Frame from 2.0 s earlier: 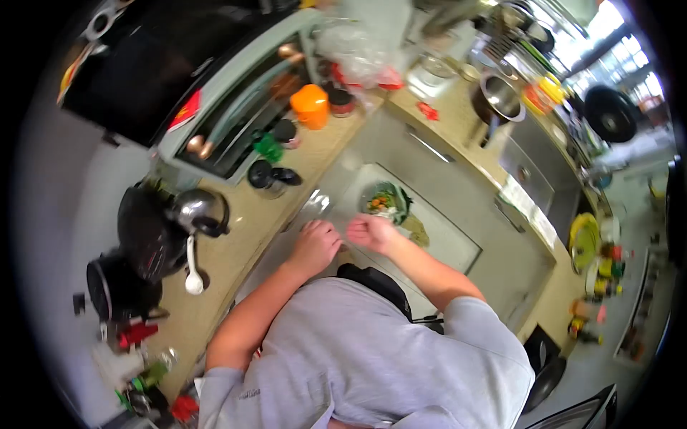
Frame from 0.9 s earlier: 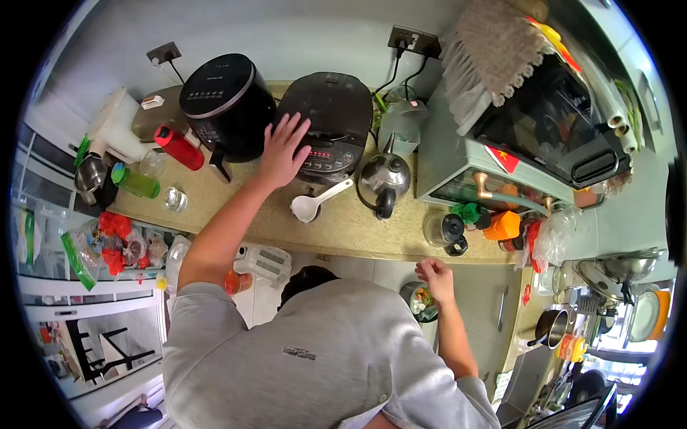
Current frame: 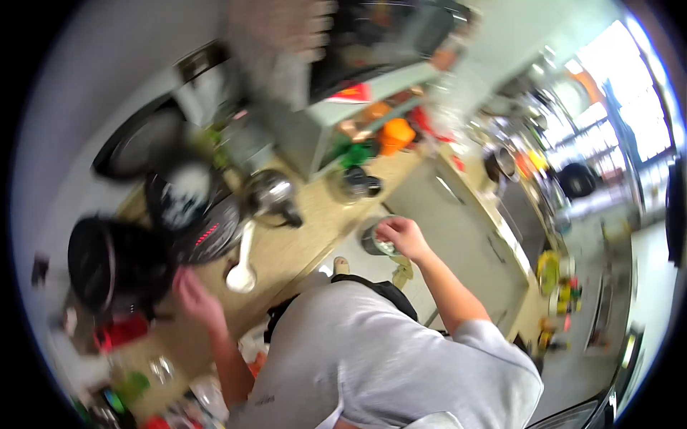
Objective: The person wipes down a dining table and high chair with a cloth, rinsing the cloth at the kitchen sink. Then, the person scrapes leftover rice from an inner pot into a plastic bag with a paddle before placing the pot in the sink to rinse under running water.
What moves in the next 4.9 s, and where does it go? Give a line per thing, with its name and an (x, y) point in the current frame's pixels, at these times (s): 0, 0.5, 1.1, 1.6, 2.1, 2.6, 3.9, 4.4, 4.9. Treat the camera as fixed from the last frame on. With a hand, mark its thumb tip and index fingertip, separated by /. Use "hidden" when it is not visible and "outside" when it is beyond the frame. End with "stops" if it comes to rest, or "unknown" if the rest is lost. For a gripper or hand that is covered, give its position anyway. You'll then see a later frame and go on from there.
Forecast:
clear plastic bag: (442, 113) (444, 103) (454, 140) (419, 193) (352, 299) (299, 354) (211, 335) (212, 331) (195, 336)
black inner pot: (182, 195) (182, 195) (182, 195) (182, 195) (182, 195) (182, 195) (182, 195) (181, 192) (151, 192)
left hand: (190, 276)/(188, 270) (262, 251)/(255, 243) (469, 147)/(454, 138) (420, 208)/(413, 190) (356, 346)/(337, 338) (289, 418)/(287, 408) (217, 375)/(219, 369) (208, 369)/(207, 360) (193, 376)/(192, 369)
right hand: (381, 227)/(379, 230) (463, 104)/(471, 100) (491, 139)/(486, 152) (463, 187)/(477, 160) (385, 246)/(390, 266) (309, 322)/(298, 312) (228, 241)/(227, 236) (204, 170)/(211, 167) (195, 164)/(200, 163)

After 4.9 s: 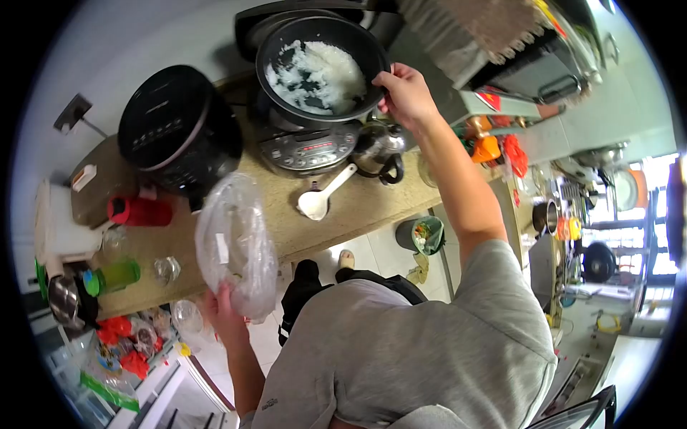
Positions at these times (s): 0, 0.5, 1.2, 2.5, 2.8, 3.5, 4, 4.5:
clear plastic bag: (236, 245) (436, 254) (528, 311) (375, 277) (382, 266) (525, 313) (562, 332) (548, 333)
black inner pot: (321, 71) (515, 270) (524, 359) hidden hidden (520, 365) stops
white rice paddle: (322, 196) (322, 196) (322, 196) (318, 198) (323, 196) (546, 313) (527, 375) (540, 358)
left hand: (224, 286)/(223, 277) (408, 300)/(406, 277) (526, 308)/(524, 306) (361, 303)/(350, 291) (364, 281)/(354, 268) (529, 299)/(529, 295) (568, 319)/(565, 319) (553, 319)/(551, 318)
right hand: (374, 76)/(379, 78) (522, 288)/(524, 287) (518, 364)/(516, 363) (334, 193)/(332, 189) (344, 197)/(343, 190) (544, 328)/(547, 325) (527, 372)/(524, 374) (541, 351)/(538, 357)

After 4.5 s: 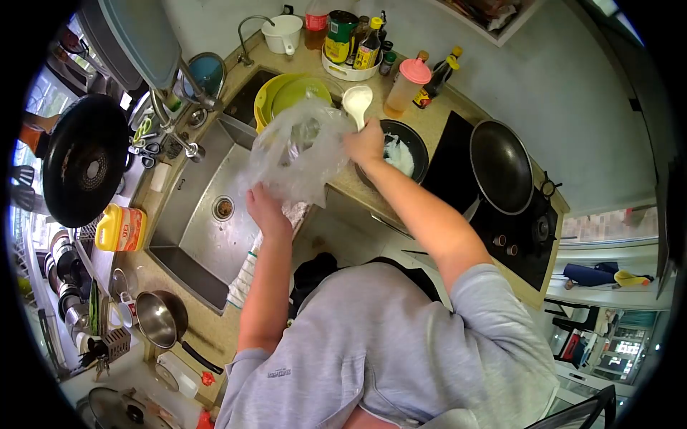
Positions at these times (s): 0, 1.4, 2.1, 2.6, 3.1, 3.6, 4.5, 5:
clear plastic bag: (298, 152) (317, 141) (317, 141) (317, 141) (317, 141) (323, 141) (326, 154) (326, 154)
white rice paddle: (359, 106) (392, 135) (400, 177) (386, 154) (407, 153) (348, 115) (385, 133) (412, 148)
left hand: (265, 180)/(266, 178) (375, 175)/(375, 186) (392, 182)/(397, 184) (390, 182)/(394, 182) (394, 186)/(389, 191) (300, 155)/(297, 158) (298, 168)/(281, 171) (386, 175)/(372, 161)
right hand: (346, 131)/(362, 126) (410, 147)/(407, 137) (422, 175)/(423, 177) (395, 162)/(397, 165) (424, 162)/(419, 166) (370, 135)/(362, 131) (400, 151)/(394, 149) (417, 167)/(415, 170)

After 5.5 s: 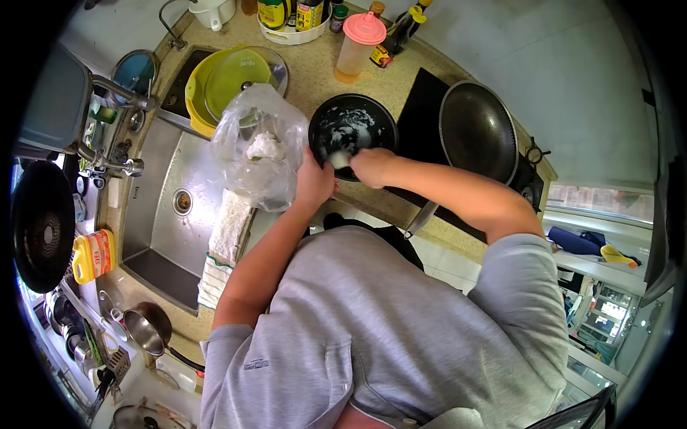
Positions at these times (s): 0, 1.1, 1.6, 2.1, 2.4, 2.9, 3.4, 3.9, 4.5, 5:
white rice paddle: (341, 159) (349, 147) (363, 132) (346, 136) (343, 160) (349, 136) (367, 145) (331, 140) (310, 114) (262, 145)
left hand: (328, 165)/(311, 145) (331, 162)/(316, 145) (325, 162)/(314, 144) (324, 159)/(313, 142) (324, 158)/(314, 142) (324, 158)/(314, 144) (325, 159)/(316, 145) (326, 158)/(319, 145) (325, 183)/(321, 170) (244, 181)/(223, 181)
right hand: (366, 172)/(365, 171) (370, 152)/(366, 153) (389, 138)/(388, 137) (367, 141)/(370, 141) (361, 159)/(362, 159) (376, 144)/(374, 143) (382, 143)/(380, 140) (347, 143)/(349, 147) (337, 137)/(325, 132) (289, 166)/(284, 151)

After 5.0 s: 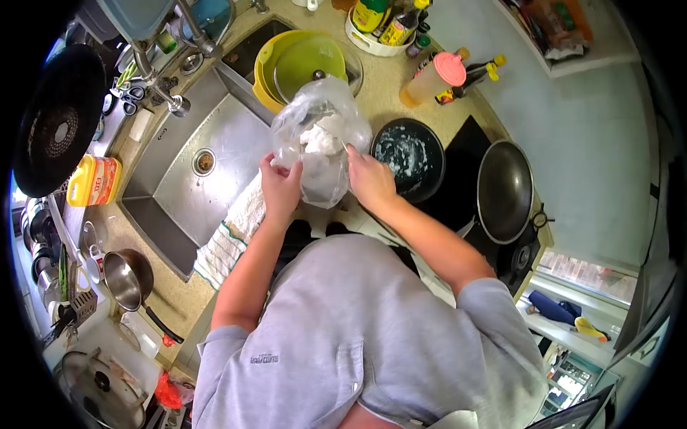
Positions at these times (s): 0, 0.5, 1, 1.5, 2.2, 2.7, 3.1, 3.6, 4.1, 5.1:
black inner pot: (407, 160) (407, 160) (410, 159) (412, 161) (418, 159) (424, 163) (429, 159) (427, 158) (428, 161) (435, 170)
white rice paddle: (333, 134) (413, 142) (399, 172) (411, 156) (398, 172) (412, 175) (426, 138) (404, 167) (414, 169) (416, 167)
left hand: (301, 162)/(275, 154) (295, 170)/(272, 160) (388, 177)/(383, 166) (386, 177)/(378, 156) (390, 170)/(382, 143) (394, 169)/(389, 140) (406, 167)/(397, 137) (401, 164)/(395, 134) (400, 169)/(395, 137) (405, 176)/(413, 144)
right hand: (353, 163)/(351, 148) (425, 170)/(416, 167) (418, 191)/(412, 189) (426, 179)/(424, 178) (419, 188)/(412, 182) (426, 195)/(421, 191) (423, 151)/(421, 154) (417, 194)/(413, 190) (428, 193)/(425, 187) (423, 174)/(422, 169)

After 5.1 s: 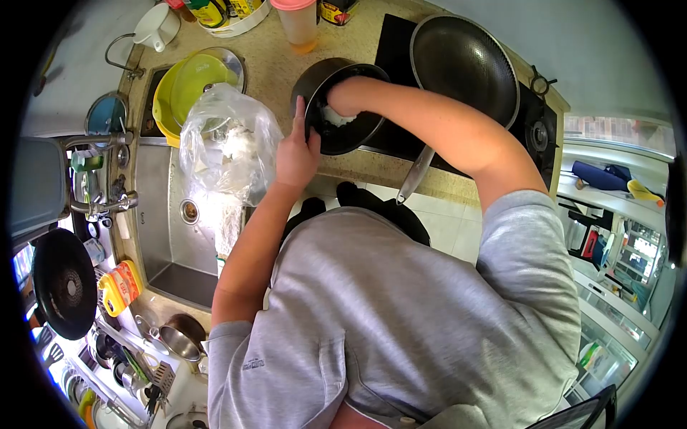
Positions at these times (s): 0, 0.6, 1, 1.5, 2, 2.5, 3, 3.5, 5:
clear plastic bag: (230, 144) (230, 144) (230, 144) (230, 144) (230, 144) (229, 152) (234, 149) (241, 145) (139, 226)
black inner pot: (340, 106) (329, 100) (324, 94) (318, 90) (312, 95) stops
white rice paddle: (331, 112) (306, 111) (303, 82) (293, 78) (232, 146) (223, 145) (252, 107) (318, 100) (185, 257)
left hand: (314, 134)/(297, 98) (300, 130)/(288, 107) (298, 123)/(295, 114) (297, 119)/(290, 109) (252, 201)/(261, 203) (212, 213)/(219, 213) (206, 209)/(213, 207) (233, 184)/(231, 183) (130, 283)/(94, 270)
right hand: (342, 114)/(341, 108) (323, 109)/(330, 107) (318, 86)/(310, 89) (319, 100)/(312, 103) (256, 162)/(248, 147) (235, 170)/(231, 157) (253, 147)/(252, 146) (300, 107)/(309, 82) (133, 245)/(124, 231)

